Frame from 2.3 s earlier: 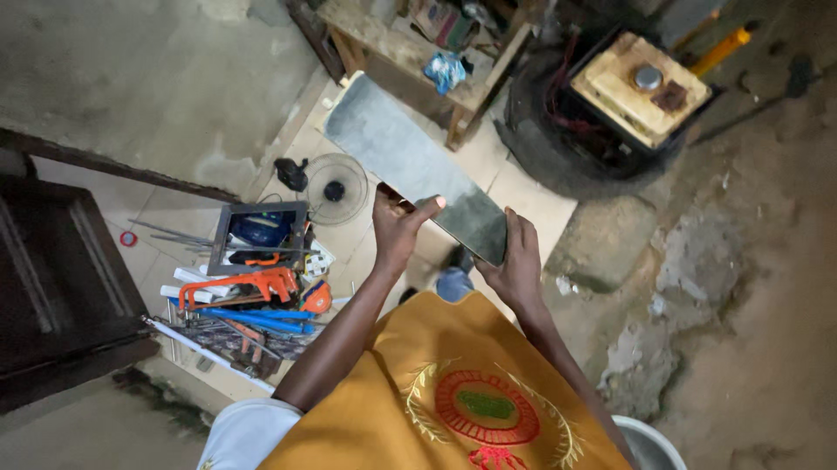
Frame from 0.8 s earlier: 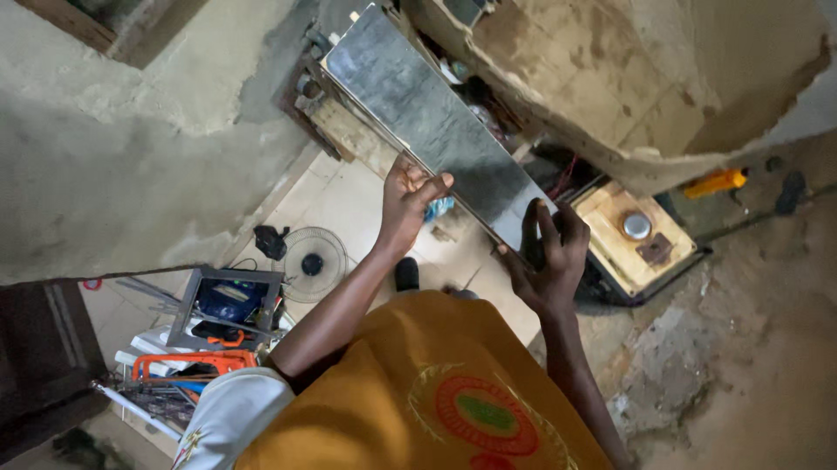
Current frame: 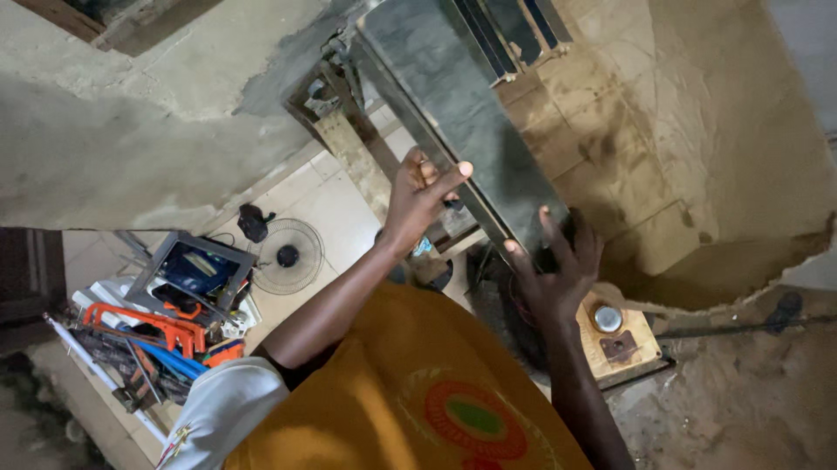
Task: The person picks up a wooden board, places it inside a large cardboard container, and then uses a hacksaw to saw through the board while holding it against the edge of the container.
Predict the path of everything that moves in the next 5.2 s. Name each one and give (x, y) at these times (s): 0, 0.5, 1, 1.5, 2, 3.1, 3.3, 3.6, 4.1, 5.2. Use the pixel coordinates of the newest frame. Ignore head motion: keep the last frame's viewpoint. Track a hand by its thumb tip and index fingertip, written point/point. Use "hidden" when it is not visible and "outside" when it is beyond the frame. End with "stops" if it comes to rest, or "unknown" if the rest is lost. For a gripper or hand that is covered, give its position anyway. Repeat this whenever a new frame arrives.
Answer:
long dark grey glossy board: (458, 124) (495, 61) outside outside outside (463, 19) (463, 19) (463, 19) (463, 19) hidden
left hand: (464, 167)/(432, 166) (467, 140)/(462, 107) (448, 93)/(447, 69) (437, 65)/(434, 44) (451, 70)/(452, 43) (484, 173)/(483, 161) (461, 184)/(461, 173) (412, 199)/(409, 184) (304, 298)/(303, 283) outside
right hand: (506, 246)/(541, 211) (546, 160)/(562, 144) (509, 65)/(527, 57) (484, 37)/(498, 26) (477, 53)/(498, 33) (506, 180)/(508, 172) (490, 189)/(488, 180) (437, 211)/(434, 200) (330, 309)/(324, 300) outside

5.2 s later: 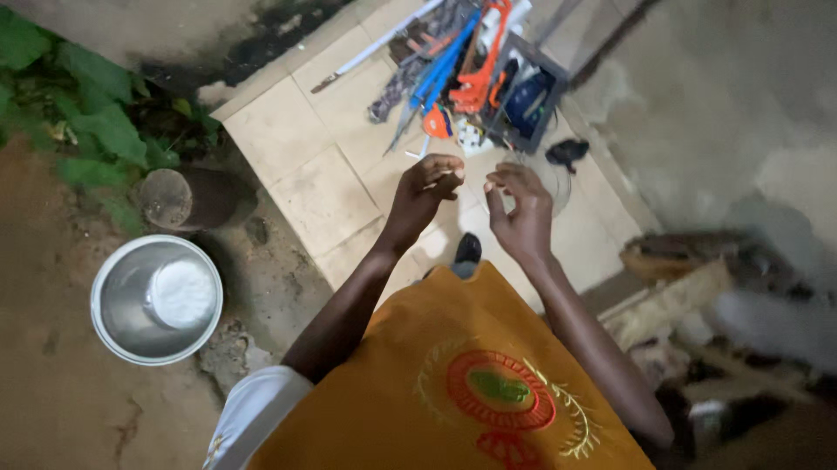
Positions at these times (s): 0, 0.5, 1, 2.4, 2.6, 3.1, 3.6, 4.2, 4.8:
orange hacksaw with slim frame: (489, 55) (489, 55) (489, 55) (489, 55) (489, 55) (489, 55) (480, 63) (475, 28) outside
left hand: (457, 177)/(458, 169) (435, 138)/(436, 127) (367, 64)/(370, 59) (440, 55)/(439, 47) (435, 71)/(436, 64) (423, 82)/(426, 79) (416, 79)/(418, 79) (403, 66)/(406, 66) (386, 28)/(392, 23)
right hand: (490, 186)/(492, 176) (467, 137)/(466, 128) (392, 82)/(392, 73) (452, 94)/(457, 94) (451, 117)/(453, 120) (455, 116)/(451, 111) (461, 101)/(460, 101) (444, 105)/(441, 105) (400, 71)/(398, 68)

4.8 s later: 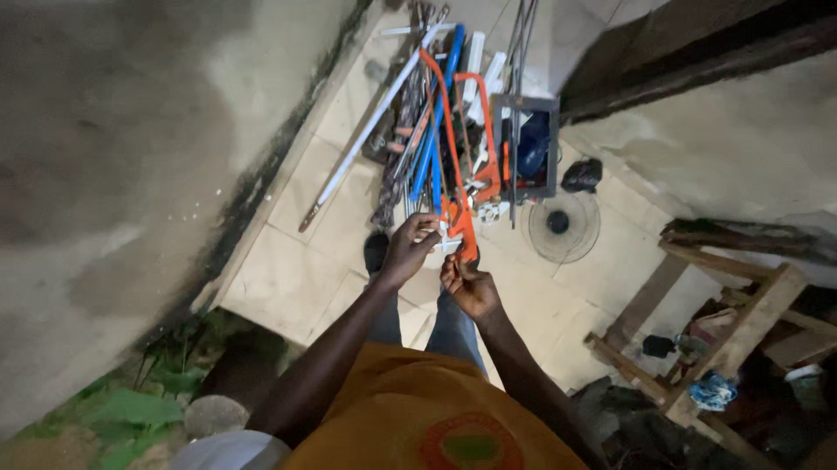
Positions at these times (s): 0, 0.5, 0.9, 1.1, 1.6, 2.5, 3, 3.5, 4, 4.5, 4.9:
orange hacksaw with slim frame: (449, 144) (423, 143) (439, 158) (478, 201) (630, 371) outside outside outside outside outside outside
left hand: (438, 235)/(436, 220) (436, 247)/(432, 237) (451, 275)/(445, 268) (474, 305)/(466, 298) (517, 408)/(524, 395) outside outside outside outside outside outside
right hand: (465, 261)/(457, 255) (447, 284)/(439, 276) (457, 315)/(451, 299) (476, 348)/(477, 329) (496, 434)/(515, 401) outside outside outside outside outside outside

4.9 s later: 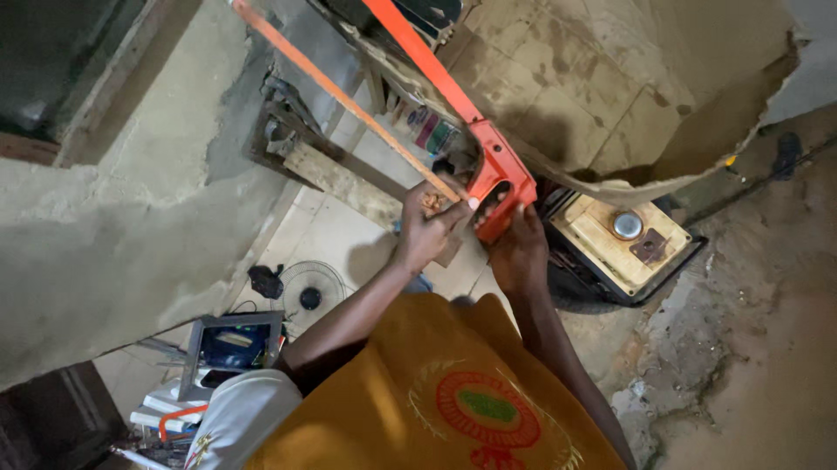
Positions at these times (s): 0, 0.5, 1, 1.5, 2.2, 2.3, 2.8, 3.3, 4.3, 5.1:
orange hacksaw with slim frame: (421, 76) (432, 12) outside outside outside outside outside outside outside hidden
left hand: (473, 204)/(461, 201) (482, 149)/(472, 147) (537, 96)/(527, 90) (533, 46)/(522, 32) outside outside (476, 2)/outside (482, 15)/(472, 0) (447, 140)/(438, 126) (342, 387)/(328, 380)
right hand: (516, 203)/(508, 191) (532, 136)/(514, 137) (587, 80)/(566, 89) (591, 30)/(571, 41) outside outside outside (499, 4)/outside (465, 131)/(460, 120) (347, 372)/(340, 363)

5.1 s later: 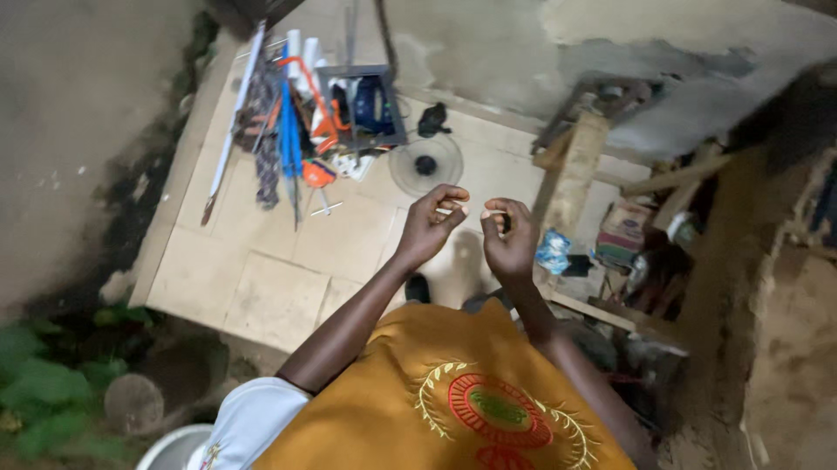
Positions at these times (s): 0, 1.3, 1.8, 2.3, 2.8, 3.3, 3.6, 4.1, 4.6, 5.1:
orange hacksaw with broad frame: (311, 94) (311, 94) (311, 94) (311, 94) (311, 94) (311, 94) (311, 94) (311, 94) (329, 122) (323, 116)
left hand: (465, 213)/(464, 198) (315, 192)/(310, 185) (218, 194)/(213, 186) (187, 169)/(179, 158) (168, 101)/(162, 91) (186, 95)/(185, 88) (199, 117)/(201, 109) (244, 135)/(246, 128) (267, 149)/(269, 143) (264, 148)/(268, 142)
right hand: (487, 215)/(492, 206) (336, 180)/(334, 175) (240, 186)/(242, 184) (215, 163)/(215, 161) (200, 105)/(195, 103) (217, 101)/(220, 101) (235, 127)/(235, 125) (298, 160)/(298, 158) (336, 165)/(343, 162) (329, 152)/(326, 152)

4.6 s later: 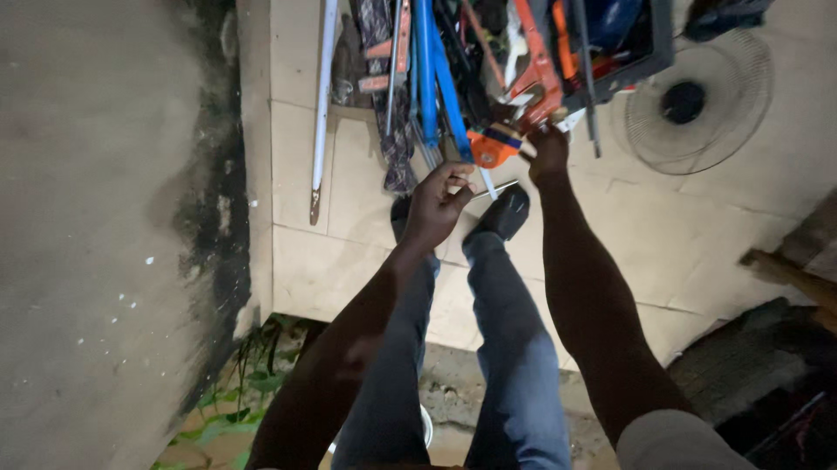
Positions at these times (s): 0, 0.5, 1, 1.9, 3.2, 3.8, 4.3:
orange hacksaw with broad frame: (527, 39) (528, 38) (507, 15) outside outside outside outside
left hand: (474, 188)/(472, 169) (473, 190)/(472, 170) (479, 219)/(477, 199) outside/(660, 416) outside outside outside
right hand: (534, 129)/(542, 119) (530, 114)/(527, 115) (555, 134)/(539, 131) (655, 363)/(650, 335) outside outside outside

